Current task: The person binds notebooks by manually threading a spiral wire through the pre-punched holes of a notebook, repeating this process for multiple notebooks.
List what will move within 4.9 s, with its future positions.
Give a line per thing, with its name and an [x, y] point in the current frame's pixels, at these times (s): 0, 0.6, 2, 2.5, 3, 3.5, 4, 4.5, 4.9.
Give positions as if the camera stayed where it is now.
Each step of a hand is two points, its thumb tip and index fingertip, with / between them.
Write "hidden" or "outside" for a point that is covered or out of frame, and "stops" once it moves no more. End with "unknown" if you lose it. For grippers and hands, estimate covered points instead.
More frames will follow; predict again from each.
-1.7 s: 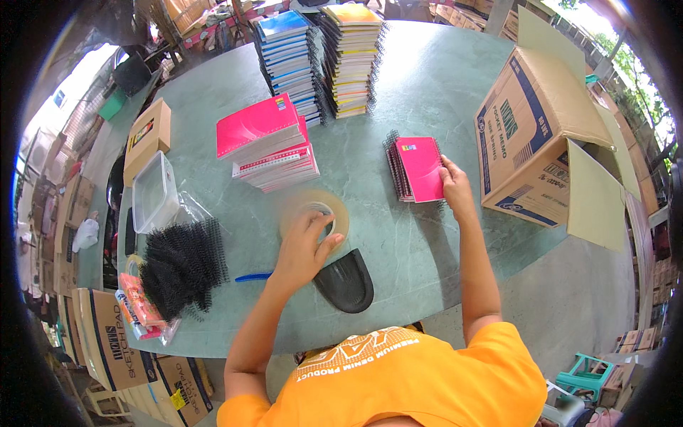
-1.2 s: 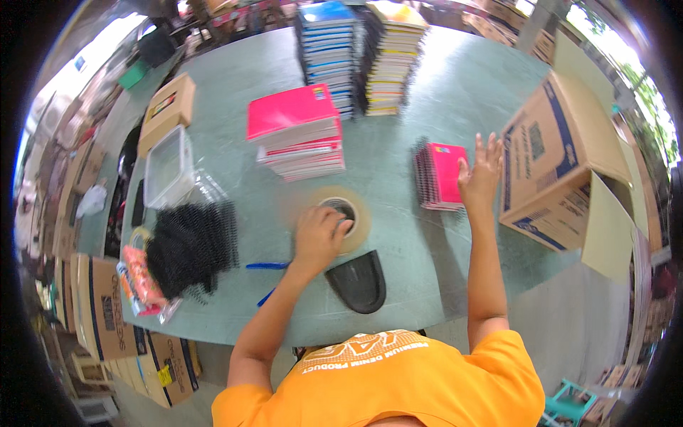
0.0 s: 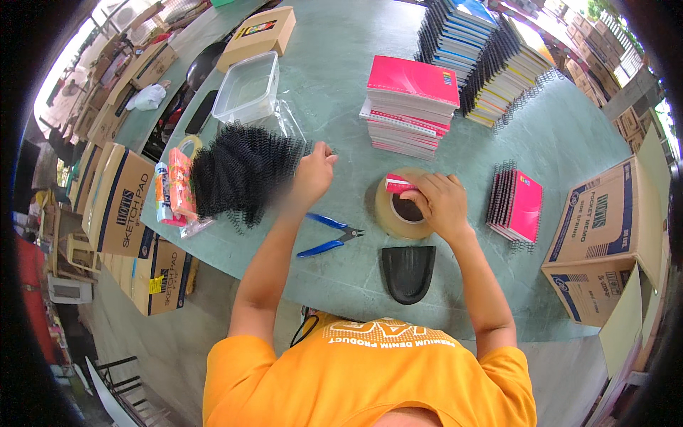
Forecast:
pink spiral notebook: [406, 186] [405, 181] [413, 186] [414, 182] [421, 181] [437, 186] [445, 189] [426, 184] [443, 193]
black spiral wire: [318, 155] [357, 174] [354, 136] [351, 152] [404, 162] [392, 159] [448, 181] [424, 175] [446, 188]
black rubber pad: [408, 272] [408, 272] [395, 228] [379, 215] [375, 164] [394, 190] [418, 172] [420, 247] [402, 257]
left hand: [336, 161]/[328, 157] [369, 178]/[369, 172] [377, 227]/[368, 198] [378, 216]/[391, 192] [373, 179]/[380, 152] [382, 184]/[389, 155] [403, 167]/[413, 138] [420, 241]/[430, 219] [429, 186]/[437, 166]
right hand: [404, 193]/[407, 183] [397, 180]/[401, 173] [417, 182]/[422, 170] [419, 192]/[418, 178] [426, 187]/[423, 171] [435, 194]/[432, 181] [431, 193]/[428, 182] [433, 192]/[428, 175] [446, 191]/[439, 173]

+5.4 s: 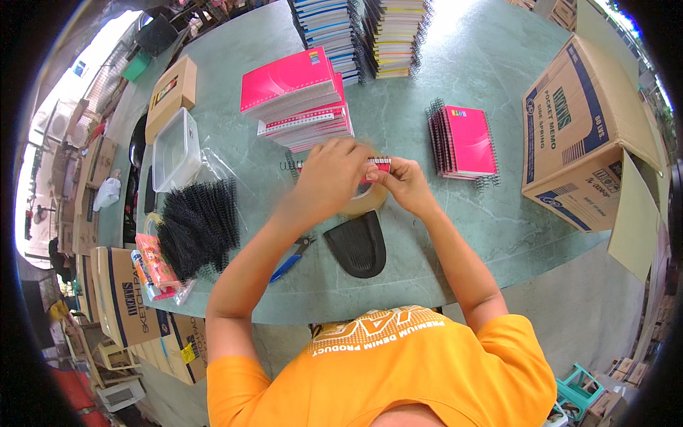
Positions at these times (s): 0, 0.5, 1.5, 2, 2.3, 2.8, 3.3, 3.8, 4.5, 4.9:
pink spiral notebook: [365, 171] [317, 178] [468, 134] stops
pink spiral notebook: [285, 79] [285, 79] [285, 79] [285, 79] [285, 79] [282, 79] [332, 172] [331, 173] [344, 164] [350, 165]
black spiral wire: [339, 163] [323, 171] [449, 140] [446, 135] stops
black spiral wire: [291, 169] [291, 169] [291, 169] [291, 169] [291, 169] [255, 183] [262, 205] [275, 190] [261, 185] [247, 179]
black rubber pad: [357, 246] [357, 246] [357, 246] [357, 246] [357, 246] [357, 246] [357, 246] [357, 246] [357, 246] [291, 180]
left hand: [364, 172]/[367, 152] [381, 176]/[384, 166] [362, 187]/[370, 177] [334, 186]/[338, 177] [277, 178]/[270, 182] [267, 179]/[274, 175] [275, 188]/[286, 181] [298, 181]/[298, 182] [342, 218]/[325, 208] [296, 196]/[288, 167]
right hand: [369, 176]/[363, 170] [375, 176]/[368, 178] [456, 176]/[459, 149] [472, 174]/[469, 147] [457, 144]/[448, 115] [302, 103]/[278, 94] [338, 175]/[330, 164] [326, 175]/[324, 168] [314, 164]/[309, 154] [360, 162]/[355, 146]

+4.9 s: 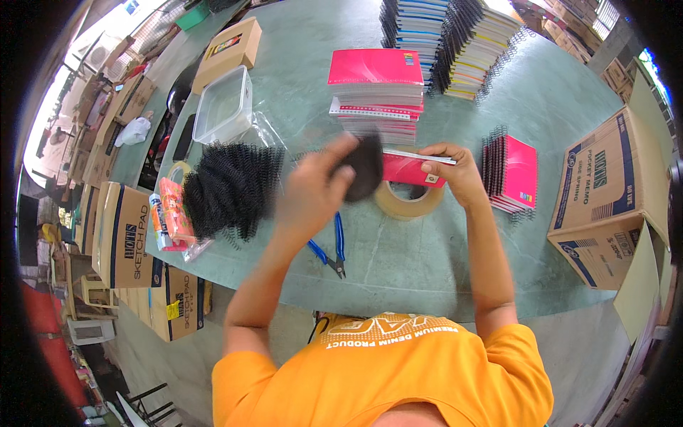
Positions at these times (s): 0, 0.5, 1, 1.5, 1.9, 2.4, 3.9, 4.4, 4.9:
pink spiral notebook: [411, 169] [416, 168] [430, 168] [402, 166] [418, 170] [428, 176] [524, 161] [522, 170] [522, 170]
black spiral wire: [320, 153] [394, 153] [426, 157] [391, 151] [414, 159] [419, 164] [544, 174] [531, 179] hidden
black rubber pad: [361, 167] [365, 150] [402, 163] [399, 263] [393, 260] stops
left hand: [356, 184]/[354, 153] [354, 159]/[354, 130] [382, 160]/[390, 131] [403, 246]/[399, 233] [401, 167]/[396, 150] [429, 175]/[419, 159] [419, 207]/[428, 180] [407, 204]/[416, 184] [317, 178]/[310, 167]
right hand: [420, 168]/[417, 153] [415, 175]/[412, 159] [416, 177]/[409, 165] [417, 171]/[410, 155] [432, 171]/[426, 155] [431, 183]/[428, 173] [531, 158]/[536, 147] [532, 171]/[542, 154] [375, 93]/[371, 76]

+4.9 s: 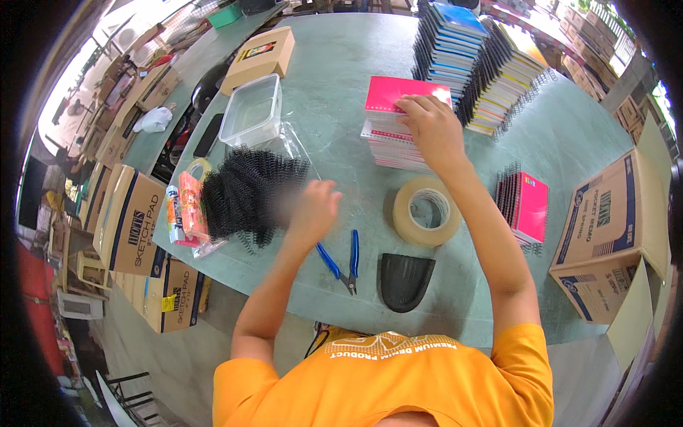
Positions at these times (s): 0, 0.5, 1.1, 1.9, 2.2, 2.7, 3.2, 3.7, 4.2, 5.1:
pink spiral notebook: [406, 96] [401, 92] [416, 185] [420, 185] [418, 186] [417, 187] [434, 187] [435, 186] [437, 190] [442, 192]
black spiral wire: hidden hidden [310, 192] [385, 180] [381, 181] [375, 182] [380, 180] [388, 171] [407, 178] [390, 171]
black rubber pad: [406, 281] [406, 281] [406, 281] [406, 281] [406, 281] [406, 281] [406, 281] [406, 281] [384, 181] [414, 204]
left hand: [336, 195]/[330, 184] [311, 187]/[300, 182] [306, 175]/[299, 176] [394, 183]/[390, 172] [393, 183]/[388, 180] [390, 184]/[388, 175] [388, 185]/[381, 173] [386, 182]/[375, 173] [364, 184]/[357, 156] [403, 192]/[421, 172]
right hand: [402, 120]/[400, 103] [418, 102]/[408, 91] [425, 182]/[421, 175] [415, 183]/[415, 175] [415, 185]/[414, 179] [417, 183]/[408, 173] [400, 184]/[396, 173] [400, 183]/[398, 169] [447, 191]/[445, 182] [432, 198]/[428, 184]

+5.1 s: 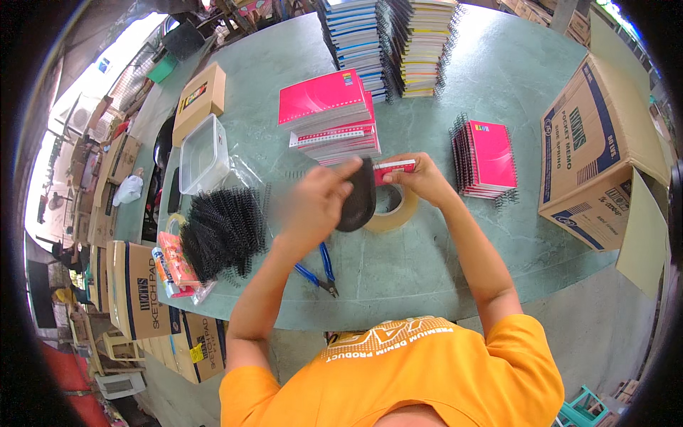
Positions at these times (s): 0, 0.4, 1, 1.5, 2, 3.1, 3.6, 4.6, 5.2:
pink spiral notebook: [391, 171] [397, 170] [372, 175] [349, 176] [501, 119] [492, 152] stops
pink spiral notebook: [321, 97] [321, 97] [321, 97] [321, 97] [321, 97] [321, 97] [326, 95] [350, 175] [355, 180]
black spiral wire: [320, 172] [335, 172] [365, 166] [351, 167] [491, 121] [470, 152] stops
black spiral wire: hidden hidden [307, 226] [307, 226] [307, 226] [307, 226] [249, 205] [321, 204] [310, 199]
black rubber pad: [355, 195] [372, 194] [381, 254] stops
left hand: [343, 187]/[353, 162] [363, 179]/[371, 152] [391, 230]/[391, 204] [407, 177]/[406, 165] [361, 173]/[355, 157] [308, 224]/[292, 228] [272, 198]/[266, 191] [329, 213]/[317, 186] [322, 199]/[323, 191]
right hand: [384, 180]/[376, 168] [382, 184]/[374, 169] [390, 169]/[382, 160] [392, 180]/[386, 181] [506, 157]/[499, 130] [383, 128]/[373, 106] [318, 114]/[304, 105] [356, 182]/[349, 170] [346, 176]/[339, 171]

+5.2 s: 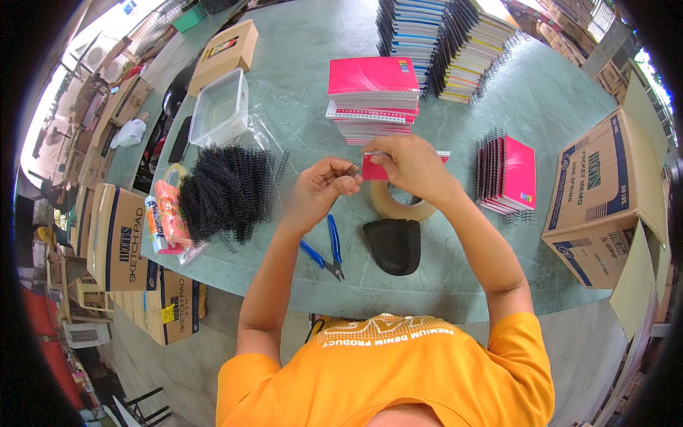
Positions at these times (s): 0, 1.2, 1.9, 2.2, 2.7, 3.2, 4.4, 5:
pink spiral notebook: [386, 167] [406, 166] [404, 163] [405, 165] [406, 168] [410, 170] [406, 170] [406, 175]
black spiral wire: [348, 174] [350, 166] [348, 160] [335, 162] [332, 155] [330, 158] [353, 157] [361, 166]
black rubber pad: [393, 247] [393, 247] [393, 247] [393, 247] [357, 181] [364, 186] [373, 240] [373, 240]
left hand: [353, 178]/[353, 170] [359, 167]/[351, 158] [352, 183]/[342, 176] [382, 224]/[369, 201] [340, 188]/[342, 160] [342, 176]/[346, 151] [369, 196]/[364, 172] [368, 171]/[359, 161]
right hand: [378, 161]/[372, 154] [374, 176]/[372, 165] [369, 157]/[366, 148] [367, 154]/[364, 145] [412, 168]/[412, 153] [412, 173]/[410, 159] [413, 171]/[410, 158] [412, 177]/[411, 161]

